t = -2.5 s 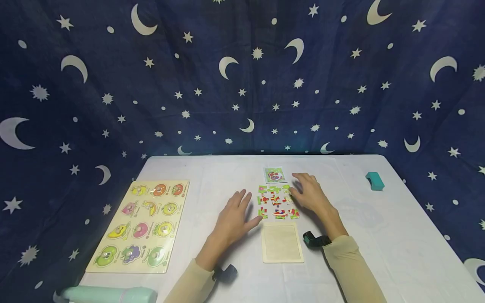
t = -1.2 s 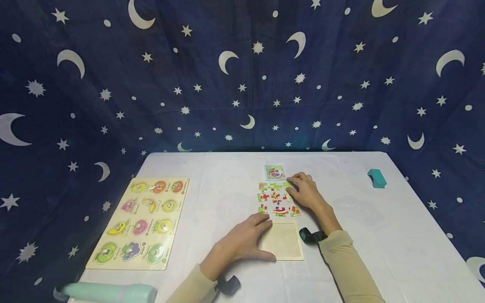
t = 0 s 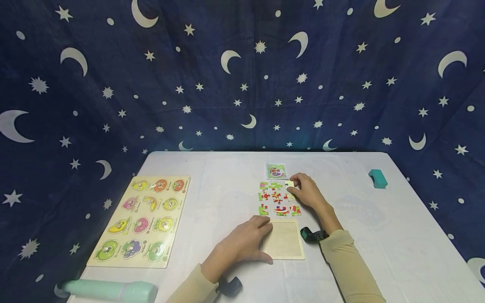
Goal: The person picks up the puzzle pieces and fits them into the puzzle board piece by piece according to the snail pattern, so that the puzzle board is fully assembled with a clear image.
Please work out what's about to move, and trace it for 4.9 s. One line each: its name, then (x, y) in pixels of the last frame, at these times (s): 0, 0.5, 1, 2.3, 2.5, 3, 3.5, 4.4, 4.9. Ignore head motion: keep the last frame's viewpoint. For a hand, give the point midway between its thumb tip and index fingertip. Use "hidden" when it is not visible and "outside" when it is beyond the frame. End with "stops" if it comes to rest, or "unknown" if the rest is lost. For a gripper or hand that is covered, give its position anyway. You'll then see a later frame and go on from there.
green corner puzzle piece: (289, 183) (289, 183) (287, 183) (289, 216) (289, 220) (288, 226) (292, 227) stops
right hand: (292, 185) (294, 181) (292, 182) (295, 214) (294, 218) (294, 225) (290, 232) (293, 229) (294, 224)

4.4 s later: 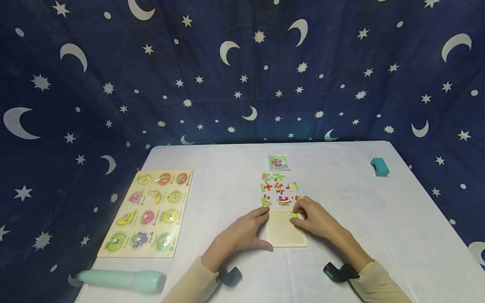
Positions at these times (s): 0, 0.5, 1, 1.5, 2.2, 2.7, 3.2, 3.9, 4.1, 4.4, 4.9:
green edge puzzle piece with a red tab: (277, 177) (277, 177) (277, 177) (277, 177) (277, 177) (277, 177) (277, 177) (278, 176) (279, 177) (280, 179) (278, 189)
right hand: (295, 219) (296, 214) (291, 197) (285, 181) (281, 176) (281, 177) (283, 178) (283, 175) (283, 175) (285, 179) (284, 190)

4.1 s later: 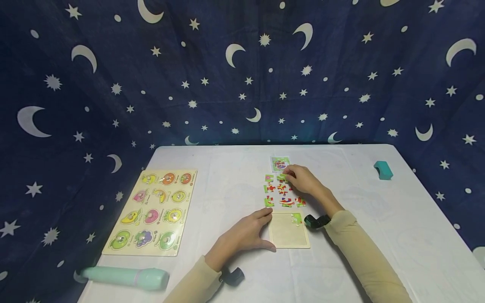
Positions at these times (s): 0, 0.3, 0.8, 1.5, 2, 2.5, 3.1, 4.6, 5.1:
green edge puzzle piece with a red tab: (282, 178) (283, 181) (282, 190) (283, 209) (284, 218) stops
right hand: (287, 176) (288, 181) (287, 191) (288, 209) (289, 216) stops

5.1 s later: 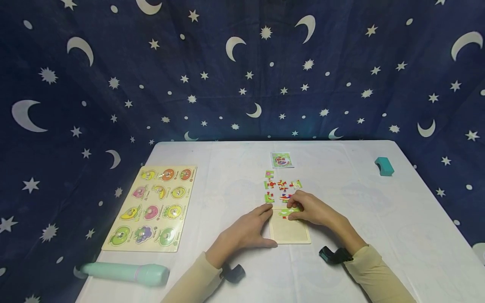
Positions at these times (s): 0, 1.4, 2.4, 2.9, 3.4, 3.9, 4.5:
pink and green corner puzzle piece: (270, 174) (270, 174) (270, 174) (270, 173) (272, 173) (276, 176) (277, 188)
right hand: (291, 215) (277, 179) (271, 176) (271, 174) (273, 169) (278, 174) (280, 187)

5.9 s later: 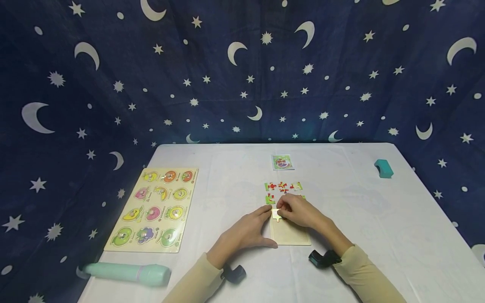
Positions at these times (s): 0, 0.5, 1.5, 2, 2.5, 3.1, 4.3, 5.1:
right hand: (281, 213) (281, 217) (281, 218) (281, 212) (280, 195) (273, 186) stops

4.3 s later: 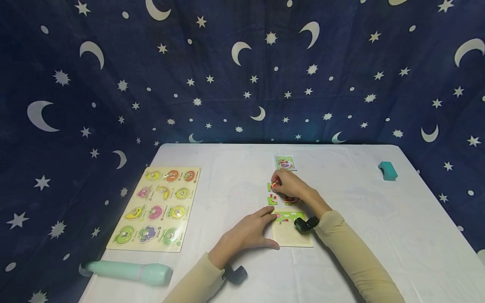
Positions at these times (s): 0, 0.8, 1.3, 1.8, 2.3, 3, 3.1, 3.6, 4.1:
red and green edge puzzle piece: (273, 187) (274, 185) (278, 190) (281, 197) (283, 210) (281, 226) stops
right hand: (275, 187) (277, 184) (282, 188) (286, 196) (288, 209) (285, 226) stops

